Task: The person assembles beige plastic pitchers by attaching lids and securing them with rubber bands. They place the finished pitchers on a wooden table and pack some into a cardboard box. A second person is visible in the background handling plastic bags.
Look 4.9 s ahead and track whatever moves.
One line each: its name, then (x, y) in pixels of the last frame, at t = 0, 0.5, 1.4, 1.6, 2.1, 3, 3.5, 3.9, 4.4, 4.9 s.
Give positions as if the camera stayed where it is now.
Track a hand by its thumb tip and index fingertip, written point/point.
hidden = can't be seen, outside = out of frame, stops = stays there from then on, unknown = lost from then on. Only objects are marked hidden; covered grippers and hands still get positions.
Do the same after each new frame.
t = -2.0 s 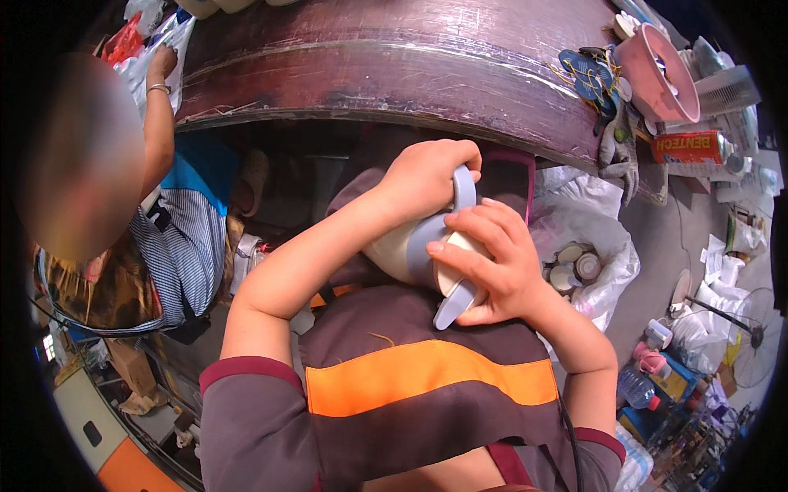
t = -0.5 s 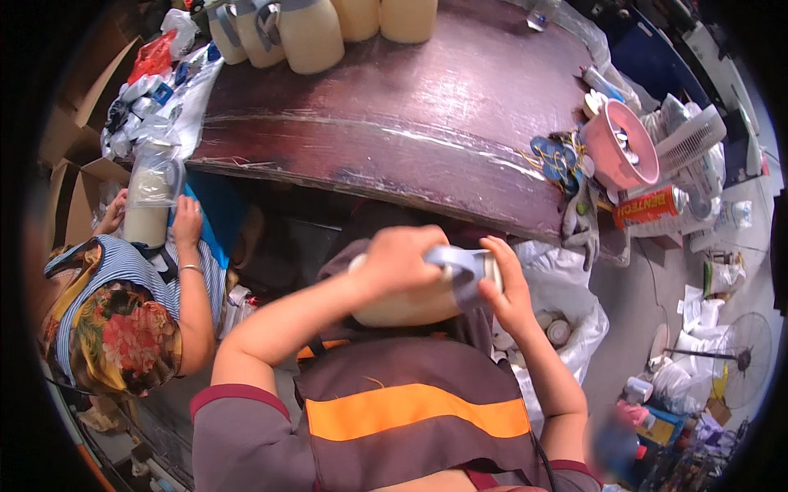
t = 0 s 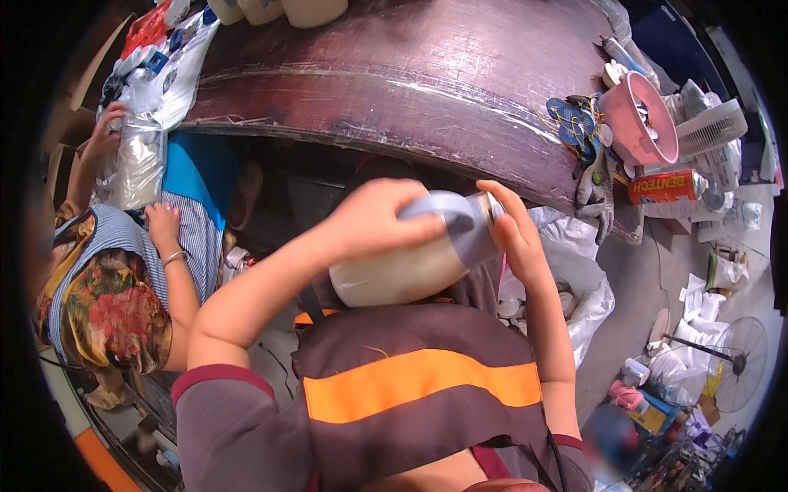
beige pitcher with grey handle: (406, 261) (430, 213) (430, 216) (431, 218) (428, 218) (420, 227) (421, 226) (424, 239) (415, 234) (420, 142)
cream pitcher lid with grey lever: (491, 214) (457, 134) (459, 136) (460, 137) (459, 137) (460, 141) (457, 138) (456, 136) (454, 156) (445, 39)
round blue and white tag with gold string: hidden hidden hidden (558, 175) (538, 176) (437, 201) (417, 171) (439, 187) (471, 233) (421, 145)
left hand: (437, 228)/(424, 219) (442, 193)/(432, 206) (439, 191)/(427, 201) (439, 190)/(429, 201) (409, 167)/(426, 188) (419, 190)/(424, 189) (404, 175)/(399, 163) (435, 205)/(437, 170) (414, 196)/(414, 182) (397, 171)/(395, 127)
right hand: (496, 217)/(482, 186) (535, 114)/(558, 105) (530, 201)/(561, 170) (504, 198)/(536, 164) (532, 177)/(534, 172) (432, 211)/(444, 206) (508, 195)/(497, 173) (440, 213)/(448, 193) (468, 238)/(478, 247) (452, 277)/(442, 259)

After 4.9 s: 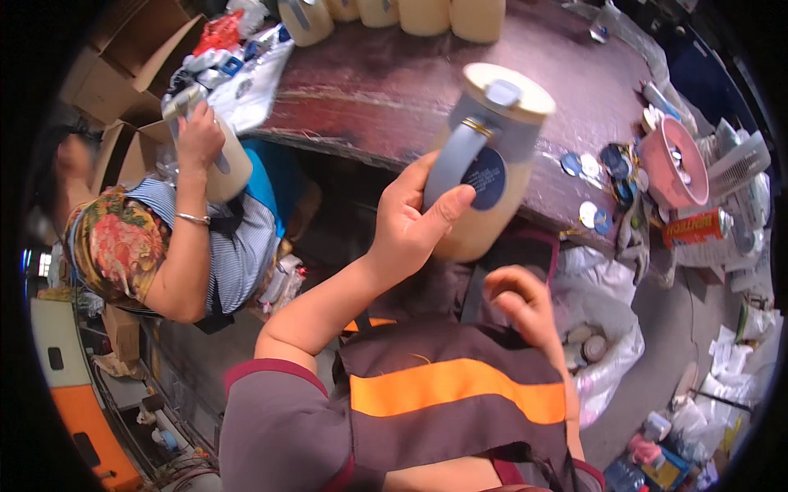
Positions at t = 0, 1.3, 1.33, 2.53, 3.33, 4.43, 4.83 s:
beige pitcher with grey handle: (486, 172) outside stops
cream pitcher lid with grey lever: (508, 90) outside stops
round blue and white tag with gold string: (483, 178) outside stops
left hand: (466, 194)/(465, 159) (485, 280)/(478, 270) (483, 280)/(476, 270) (466, 273)/(459, 273) (473, 276)/(464, 271) (461, 269)/(450, 270) (459, 271)/(448, 271)
right hand: (497, 300)/(490, 283) (460, 292)/(453, 302) (459, 291)/(451, 301) (448, 284)/(439, 293) (436, 298)/(439, 299) (418, 305)/(418, 309) (420, 303)/(418, 303)

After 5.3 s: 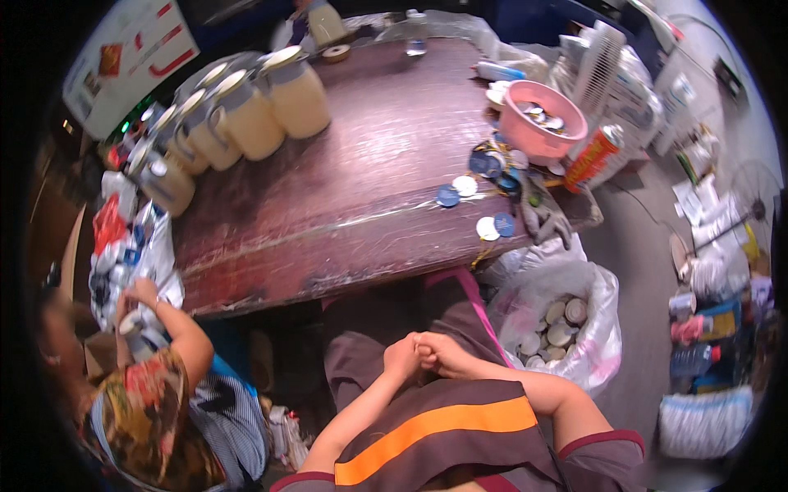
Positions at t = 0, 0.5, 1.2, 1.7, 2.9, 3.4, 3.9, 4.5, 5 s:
beige pitcher with grey handle: (325, 25) (325, 25) (439, 88) (372, 287) (441, 351) (441, 357) (422, 340) (423, 349) (422, 357)
cream pitcher lid with grey lever: hidden hidden hidden hidden hidden (506, 331) (469, 300) (467, 333) (458, 324)
left hand: (422, 345)/(415, 347) (423, 342)/(420, 342) (427, 344)/(426, 341) (318, 318)/(283, 290) (412, 340)/(421, 320) (412, 343)/(420, 326) (424, 339)/(420, 324) (410, 337)/(410, 320) (422, 343)/(412, 336)
right hand: (417, 337)/(423, 348) (410, 243)/(410, 234) (435, 65)/(450, 50) (423, 288)/(430, 265) (522, 327)/(530, 324) (466, 355)/(469, 311) (447, 310)/(449, 278) (455, 357)/(445, 319) (454, 315)/(447, 299)

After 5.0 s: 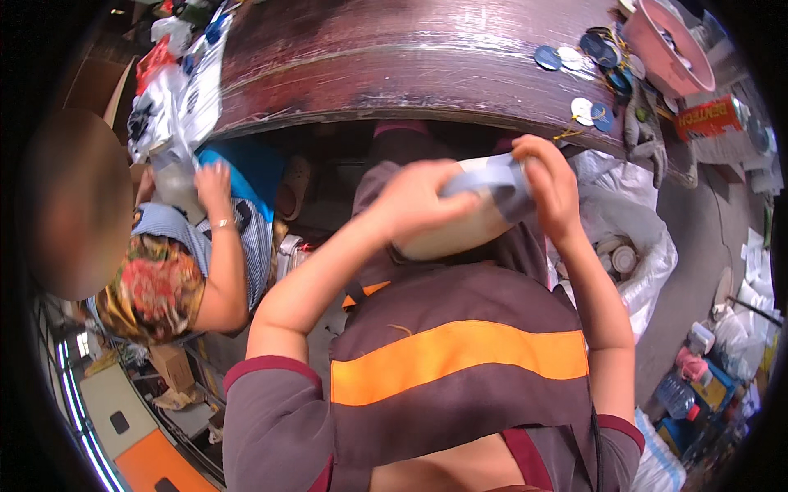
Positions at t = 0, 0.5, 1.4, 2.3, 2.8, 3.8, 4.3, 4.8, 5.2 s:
beige pitcher with grey handle: (462, 212) (462, 180) (444, 182) (436, 179) (436, 179) (441, 182) (307, 108) (284, 72) (231, 43)
cream pitcher lid with grey lever: (527, 176) (499, 92) (457, 87) (442, 91) (442, 91) (450, 91) (247, 43) (222, 35) (230, 26)
round blue and white tag with gold string: (602, 117) (598, 117) (469, 154) (397, 118) (448, 149) (497, 158) (265, 86) (250, 75) (188, 47)
left hand: (468, 198)/(459, 187) (458, 168)/(450, 180) (439, 145)/(448, 146) (395, 119)/(395, 112) (448, 165)/(443, 136) (422, 156)/(420, 164) (265, 110)/(271, 116) (267, 98)/(269, 105) (347, 121)/(335, 113)
right hand: (519, 177)/(516, 158) (581, 112)/(595, 97) (478, 141)/(477, 142) (478, 162)/(470, 105) (451, 171)/(462, 138) (513, 173)/(513, 164) (466, 218)/(464, 205) (461, 231)/(460, 219) (459, 232)/(458, 220)

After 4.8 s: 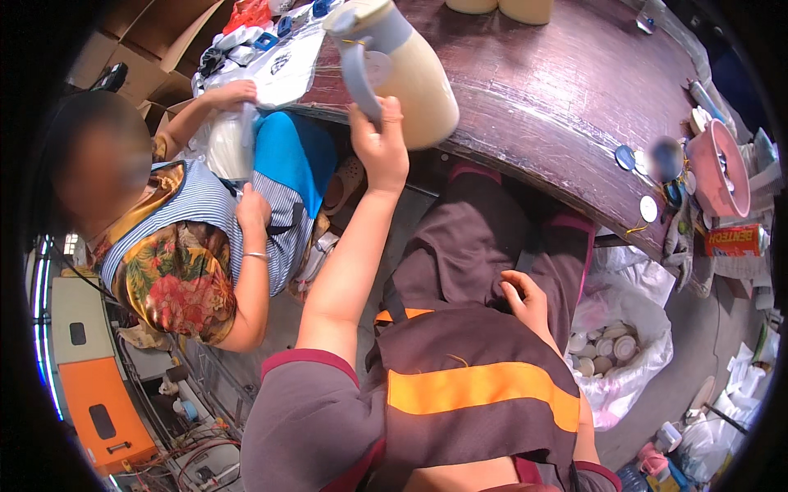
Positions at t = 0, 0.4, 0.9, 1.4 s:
beige pitcher with grey handle: (404, 80) (360, 25) stops
round blue and white tag with gold string: (376, 68) (324, 7) stops
left hand: (392, 101)/(387, 107) (440, 150)/(431, 137) (428, 110)/(406, 91) unknown

